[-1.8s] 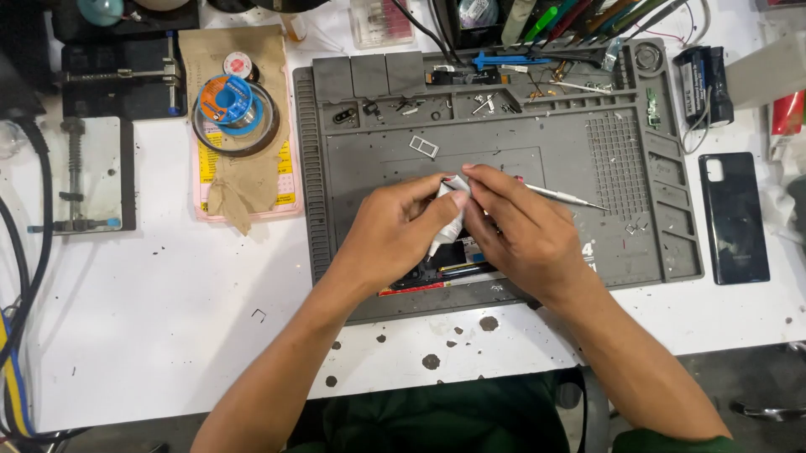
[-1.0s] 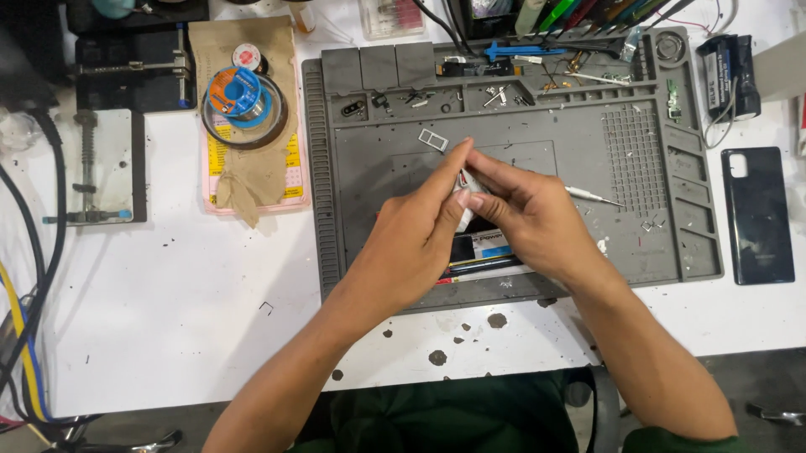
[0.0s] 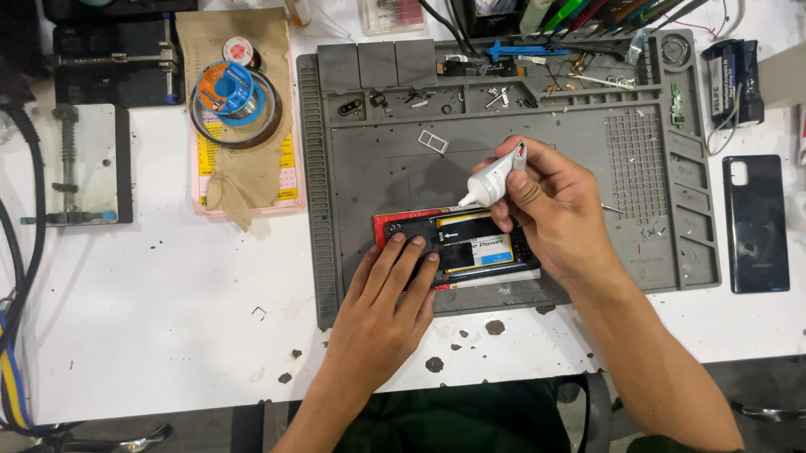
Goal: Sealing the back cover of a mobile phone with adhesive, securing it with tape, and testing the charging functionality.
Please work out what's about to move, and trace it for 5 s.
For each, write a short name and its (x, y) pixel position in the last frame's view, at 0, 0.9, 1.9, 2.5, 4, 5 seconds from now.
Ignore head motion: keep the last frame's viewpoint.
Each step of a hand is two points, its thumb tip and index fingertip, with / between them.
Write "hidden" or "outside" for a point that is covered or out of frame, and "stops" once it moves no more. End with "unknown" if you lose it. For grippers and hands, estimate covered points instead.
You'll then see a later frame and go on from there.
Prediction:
white glue tube: (494, 177) (470, 184) (422, 192) (419, 192) (443, 193) (493, 186)
left hand: (431, 291)/(435, 258) (424, 297)/(426, 267) (422, 292)/(418, 261) (421, 291)/(419, 262) (427, 290)/(423, 257) (426, 292)/(425, 257)
right hand: (508, 174)/(495, 159) (490, 177)/(466, 154) (428, 190)/(413, 171) (424, 191)/(410, 172) (459, 186)/(439, 178) (509, 174)/(489, 173)

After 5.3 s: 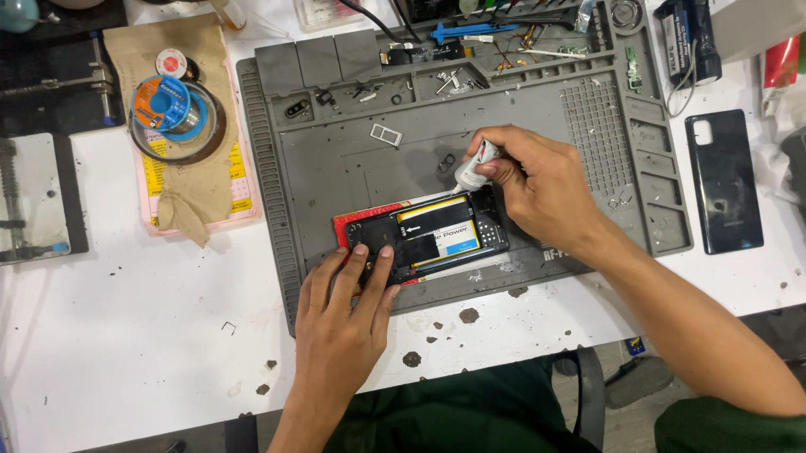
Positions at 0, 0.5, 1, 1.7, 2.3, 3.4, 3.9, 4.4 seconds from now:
white glue tube: (476, 166) (512, 162) (524, 176) (530, 227) (534, 248) (516, 188) (517, 195) (530, 232)
right hand: (488, 156)/(470, 149) (525, 150)/(511, 147) (545, 169)/(523, 163) (571, 215)/(533, 219) (583, 243)/(542, 236) (563, 180)/(518, 181) (564, 186)/(521, 186) (574, 217)/(533, 222)

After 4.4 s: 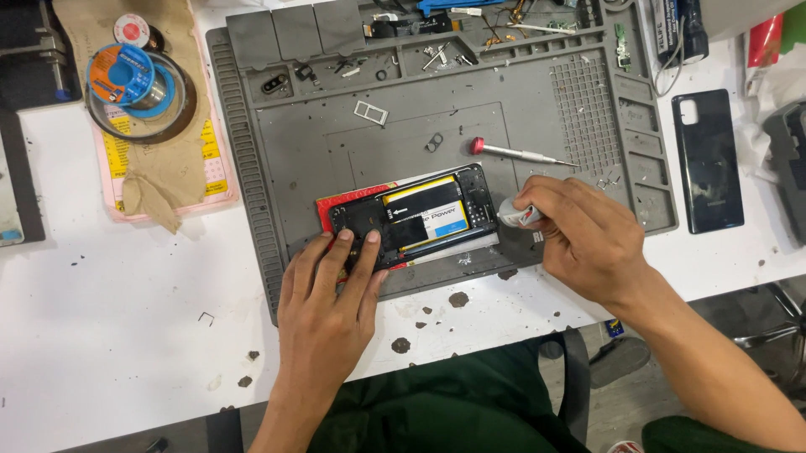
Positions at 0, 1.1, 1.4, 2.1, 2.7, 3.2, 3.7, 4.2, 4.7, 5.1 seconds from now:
white glue tube: (519, 213) (488, 232) (468, 237) (437, 246) (414, 254) (391, 262) (365, 266) (351, 256) (342, 231) (333, 213)
left hand: (382, 271)/(373, 237) (379, 271)/(361, 235) (373, 272)/(356, 234) (367, 275)/(355, 237) (354, 280)/(353, 240) (297, 291)/(309, 241) (283, 298)/(289, 247) (284, 300)/(290, 249) (288, 299)/(301, 253) (305, 291)/(332, 256)
right hand: (563, 197)/(523, 202) (522, 217)/(489, 217) (506, 222)/(466, 224) (461, 228)/(433, 235) (439, 233)/(408, 242) (393, 256)/(382, 254) (367, 261)/(356, 258) (352, 249)/(338, 246) (340, 226)/(332, 220) (328, 208)/(324, 202)

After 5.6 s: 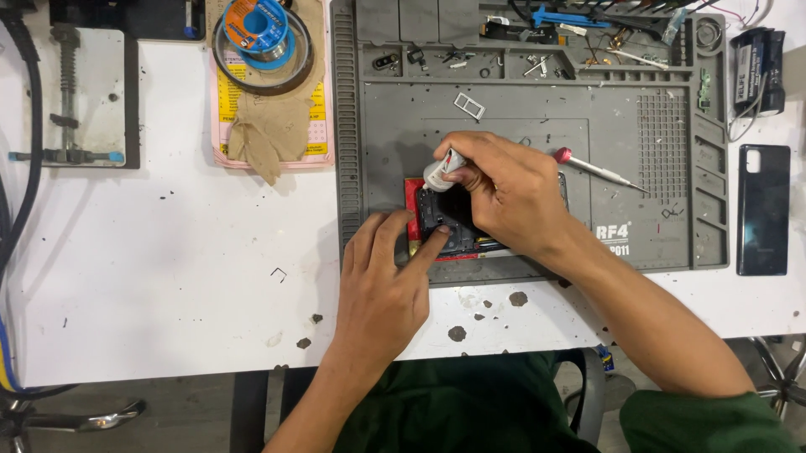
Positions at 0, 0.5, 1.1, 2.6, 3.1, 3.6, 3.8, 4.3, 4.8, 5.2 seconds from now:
white glue tube: (445, 170) (465, 157) (551, 89) (660, 117) stops
black phone back cover: (763, 210) (763, 210) (763, 210) (757, 223) outside (558, 255) (526, 230) (499, 204) (494, 214) (496, 215)
left hand: (408, 259)/(445, 234) (406, 262)/(445, 234) (443, 256)/(423, 214) (452, 139)/(467, 104) (474, 151)/(489, 116) (524, 285)/(599, 205) (526, 276)/(527, 178) (507, 244)/(487, 154) (496, 245)/(495, 172) (498, 246)/(498, 174)
right hand: (441, 164)/(439, 159) (464, 157)/(459, 135) (574, 94)/(574, 68) (739, 244)/(787, 232) outside (564, 275)/(574, 214) (576, 249)/(641, 184) (529, 283)/(540, 255) (475, 305)/(514, 237) (482, 297)/(517, 236)

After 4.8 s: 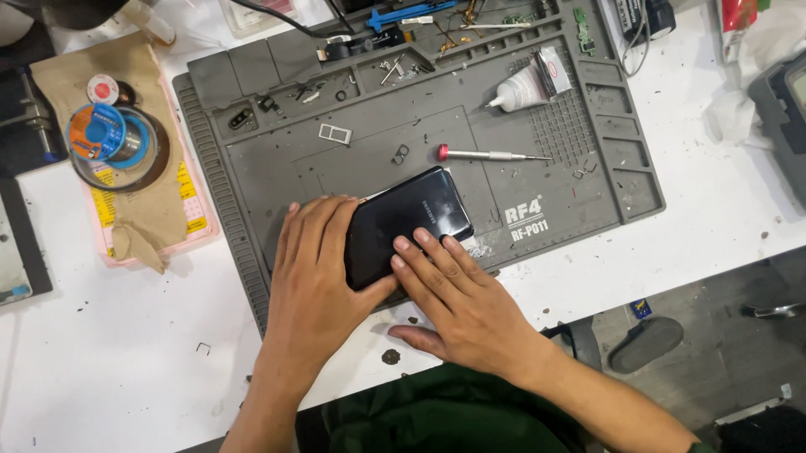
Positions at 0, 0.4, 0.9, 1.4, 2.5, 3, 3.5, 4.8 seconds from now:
left hand: (391, 267)/(355, 202) (395, 267)/(362, 202) (398, 270)/(364, 203) (397, 271)/(364, 202) (408, 276)/(361, 198) (353, 290)/(329, 240) (365, 284)/(345, 235) (381, 286)/(365, 224)
right hand: (384, 332)/(394, 260) (387, 324)/(396, 258) (388, 321)/(397, 258) (391, 317)/(397, 258) (393, 314)/(400, 253) (390, 291)/(390, 251) (417, 256)/(403, 237) (434, 265)/(422, 216)

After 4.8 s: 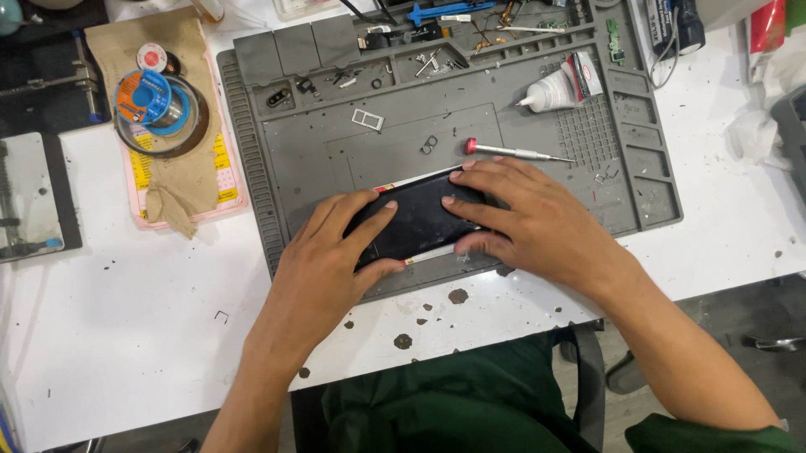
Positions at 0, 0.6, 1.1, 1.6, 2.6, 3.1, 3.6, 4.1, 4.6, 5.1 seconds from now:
black phone back cover: (418, 218) (411, 226) (402, 225) hidden hidden hidden hidden hidden hidden hidden
black smartphone body: (418, 219) (411, 227) (401, 225) (544, 201) (520, 217) (520, 217) (526, 216) (521, 218) (531, 221) (528, 221)
silver SIM card tray: (366, 120) (366, 120) (366, 120) (371, 126) (486, 189) (478, 195) (495, 204) (446, 183) (479, 196) (480, 207)
left hand: (402, 268)/(391, 206) (405, 270)/(399, 228) (395, 243)/(391, 228) (380, 139)/(371, 118) (478, 199)/(478, 176) (478, 204)/(469, 182) (511, 224)/(486, 181) (427, 190)/(435, 161) (460, 230)/(474, 191) (464, 220)/(473, 201)
right hand: (455, 251)/(447, 203) (424, 285)/(417, 224) (419, 234)/(414, 209) (559, 198)/(532, 218) (533, 214)/(499, 220) (532, 219)/(498, 218) (537, 216)/(509, 223) (534, 217)/(515, 238) (545, 216)/(515, 217) (540, 220)/(512, 221)

